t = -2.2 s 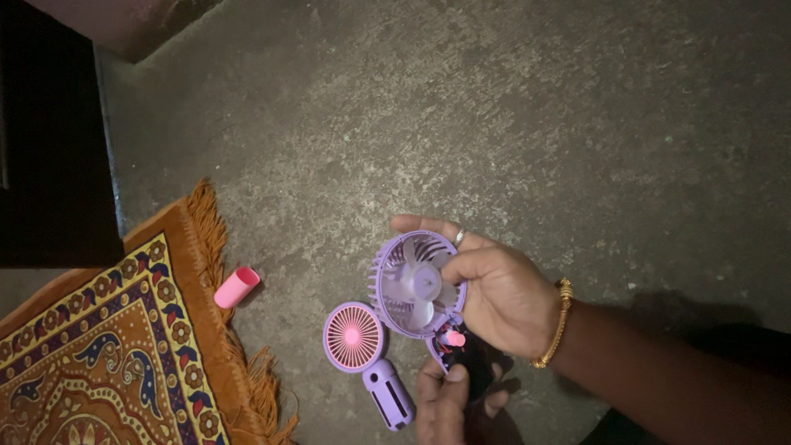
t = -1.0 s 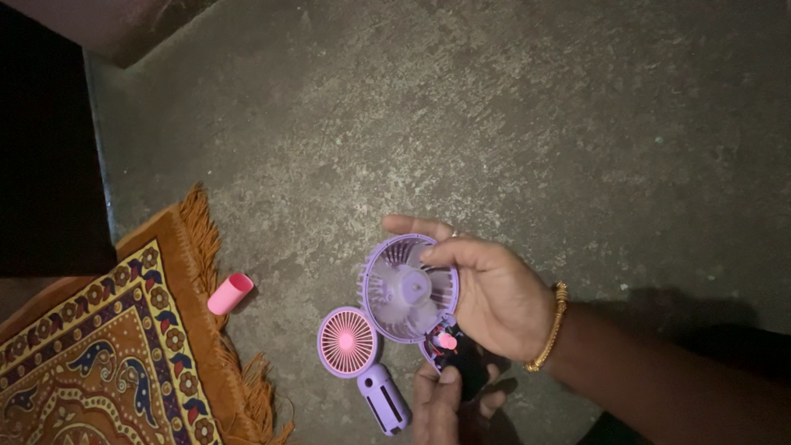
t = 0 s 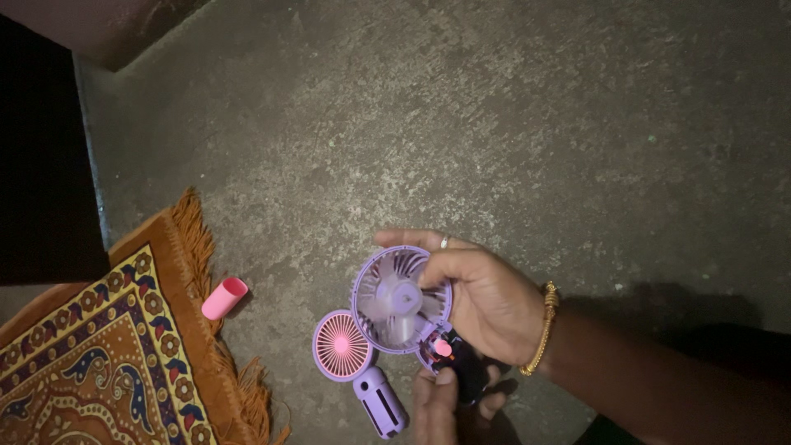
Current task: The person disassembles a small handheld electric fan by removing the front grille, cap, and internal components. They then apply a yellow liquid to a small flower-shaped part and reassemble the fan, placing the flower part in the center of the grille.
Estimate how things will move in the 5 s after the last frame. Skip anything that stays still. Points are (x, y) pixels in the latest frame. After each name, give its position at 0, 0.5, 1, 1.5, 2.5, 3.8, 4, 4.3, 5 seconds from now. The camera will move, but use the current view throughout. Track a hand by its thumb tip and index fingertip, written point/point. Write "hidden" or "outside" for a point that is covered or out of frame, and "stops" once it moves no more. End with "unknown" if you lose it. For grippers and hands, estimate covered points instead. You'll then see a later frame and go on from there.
squeeze bottle of yellow liquid: hidden hidden hidden hidden outside (333, 434) outside (368, 436) (335, 435)
small clear bottle cap: hidden hidden hidden hidden hidden outside outside outside (334, 374)
left hand: (437, 366)/(448, 351) (440, 368)/(446, 350) (447, 368)/(448, 351) (448, 374)/(451, 349) (452, 375)/(433, 348) (321, 429)/(333, 393) (369, 433)/(361, 383) (363, 441)/(353, 409) (376, 418)/(332, 403)
right hand: (425, 274)/(382, 246) (431, 271)/(383, 244) (424, 287)/(379, 247) (419, 276)/(378, 247) (424, 276)/(394, 244) (381, 351)/(364, 330) (350, 424)/(333, 373) (370, 382)/(356, 371) (369, 400)/(354, 404)

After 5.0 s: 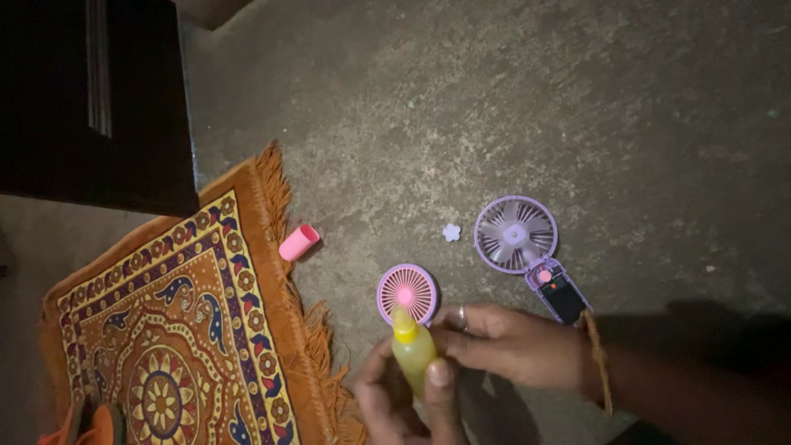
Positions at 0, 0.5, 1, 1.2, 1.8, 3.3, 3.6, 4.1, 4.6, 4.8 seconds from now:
squeeze bottle of yellow liquid: (415, 355) (453, 365) (477, 368) (481, 373) (389, 409) (357, 440) (369, 437) (461, 415) (454, 399) (450, 392)
small lavender flower-shaped piece: (451, 232) (451, 232) (451, 232) (451, 232) (451, 232) (442, 218) (447, 224) (491, 313) (486, 309) (483, 317)
small clear bottle cap: (400, 315) (454, 300) (461, 294) (468, 296) hidden (449, 345) (449, 345) (449, 345) hidden hidden
left hand: (438, 362)/(395, 344) (477, 363)/(425, 328) (496, 381)/(453, 338) (501, 388)/(461, 338) (421, 405)/(361, 378) (397, 425)/(352, 400) (416, 426)/(365, 411) (496, 411)/(447, 376) (484, 395)/(443, 370) (476, 389)/(435, 363)
right hand: (436, 341)/(417, 346) (463, 316)/(464, 313) (469, 301)/(452, 307) (482, 298)/(452, 301) (471, 378)/(467, 353) (449, 231)/(439, 206) (445, 233)/(449, 221) (518, 318)/(494, 298) (510, 317)/(487, 296) (506, 327)/(480, 302)

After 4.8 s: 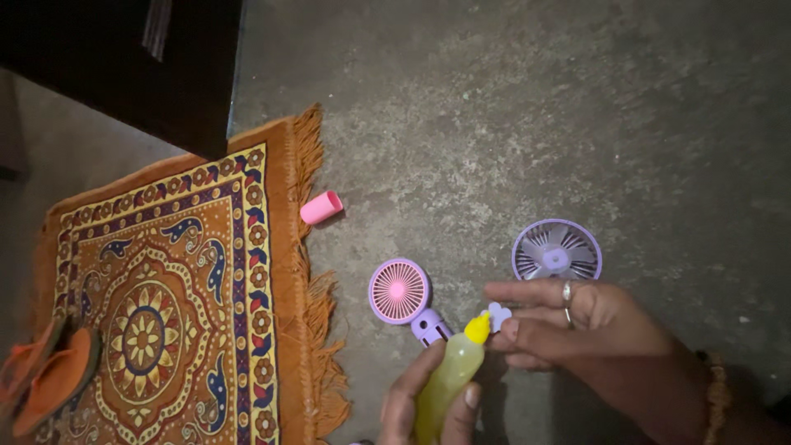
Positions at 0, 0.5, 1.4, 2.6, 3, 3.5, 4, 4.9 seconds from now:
squeeze bottle of yellow liquid: (451, 377) (458, 370) (463, 366) (468, 366) (474, 369) (476, 369) (473, 371) (453, 336)
small lavender flower-shaped piece: (497, 316) (503, 311) (503, 312) (506, 313) (506, 314) (509, 312) (511, 314) (561, 254)
left hand: (470, 386)/(434, 351) (465, 384)/(439, 352) (466, 393)/(446, 351) (466, 401)/(446, 353) (476, 411)/(457, 354) (473, 409)/(454, 354) (473, 409)/(452, 352) (476, 348)/(429, 309)
right hand: (518, 331)/(495, 302) (519, 327)/(499, 303) (521, 323)/(505, 308) (527, 328)/(504, 305) (528, 328)/(506, 305) (528, 328)/(511, 310) (534, 327)/(513, 306) (583, 268)/(563, 254)

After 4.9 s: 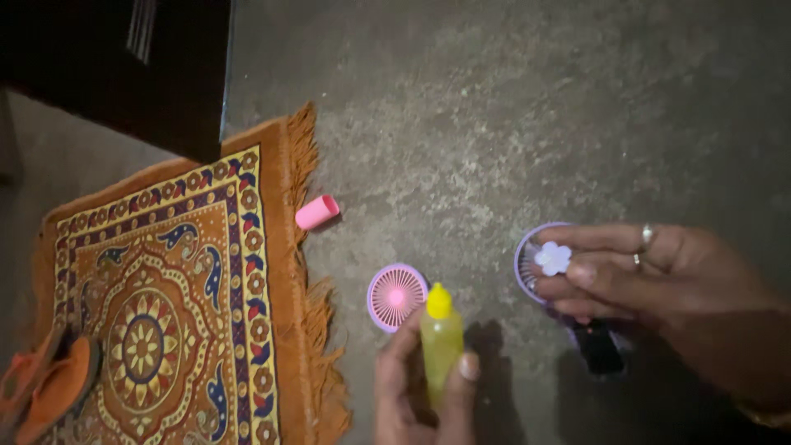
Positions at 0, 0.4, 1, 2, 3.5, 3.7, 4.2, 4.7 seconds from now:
squeeze bottle of yellow liquid: (442, 344) (452, 186) (469, 186) (471, 177) stops
small lavender flower-shaped piece: (552, 258) (575, 224) (562, 235) (562, 239) (522, 326) (511, 329) (400, 315) (387, 293)
left hand: (468, 354)/(419, 314) (472, 198)/(438, 179) (485, 194)/(460, 171) (490, 250)/(424, 214) (530, 353)/(504, 315) (513, 349)/(492, 314) (403, 331)/(386, 310) (392, 303)/(381, 286)
right hand: (578, 269)/(557, 253) (602, 234)/(578, 221) (585, 242)/(564, 232) (589, 247)/(565, 235) (543, 322)/(530, 273) (535, 332)/(520, 283) (517, 335)/(512, 277) (466, 411)/(441, 336)

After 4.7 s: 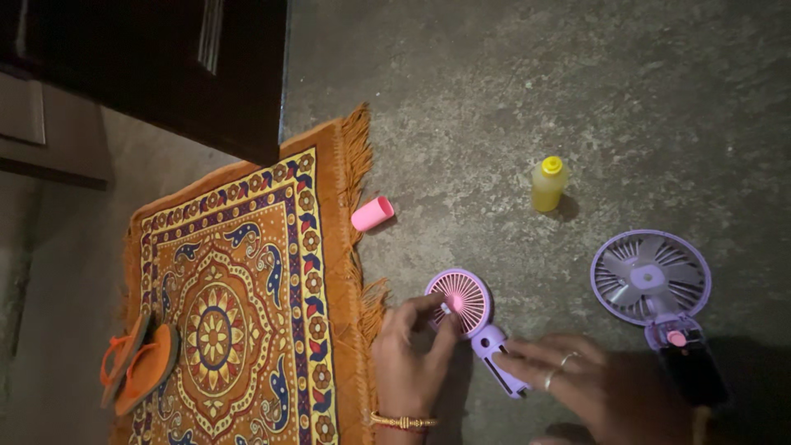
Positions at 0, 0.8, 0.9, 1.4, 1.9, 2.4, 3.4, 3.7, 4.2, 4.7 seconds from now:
small lavender flower-shaped piece: (445, 308) (452, 304) (453, 304) (457, 302) (452, 300) (454, 302) (464, 308) stops
left hand: (451, 318)/(438, 300) (457, 312)/(454, 291) (458, 313)/(454, 292) (456, 312)/(451, 287) (448, 315)/(441, 287) (449, 311)/(448, 298) (421, 341)/(415, 322) (475, 403)/(469, 390) (551, 375)/(535, 357) (549, 374)/(551, 372)
right hand: (534, 440)/(503, 355) outside/(495, 354) outside/(499, 356) outside/(498, 357) outside/(499, 355) outside/(498, 354) (544, 431)/(509, 345) (574, 348)/(540, 304) (641, 267)/(618, 245) (648, 257)/(623, 236)

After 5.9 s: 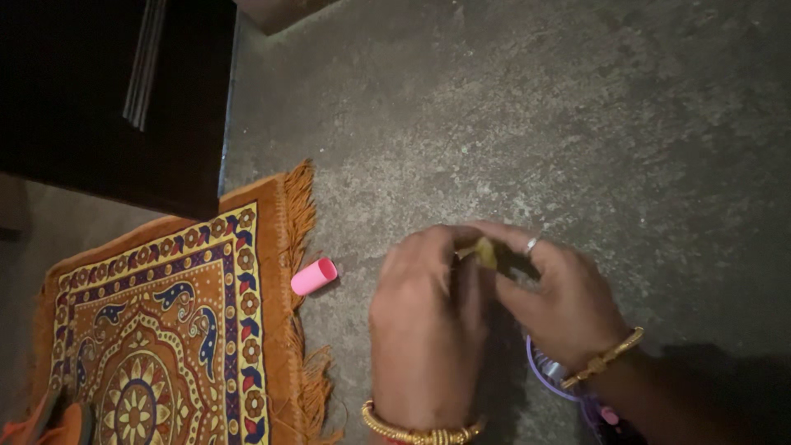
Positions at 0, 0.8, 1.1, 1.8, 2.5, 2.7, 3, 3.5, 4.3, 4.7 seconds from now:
squeeze bottle of yellow liquid: (487, 257) (454, 337) outside outside hidden hidden outside outside outside outside
left hand: (476, 257)/(466, 238) (425, 355)/(429, 323) outside unknown
right hand: (482, 275)/(478, 227) (462, 344)/(442, 281) outside outside unknown

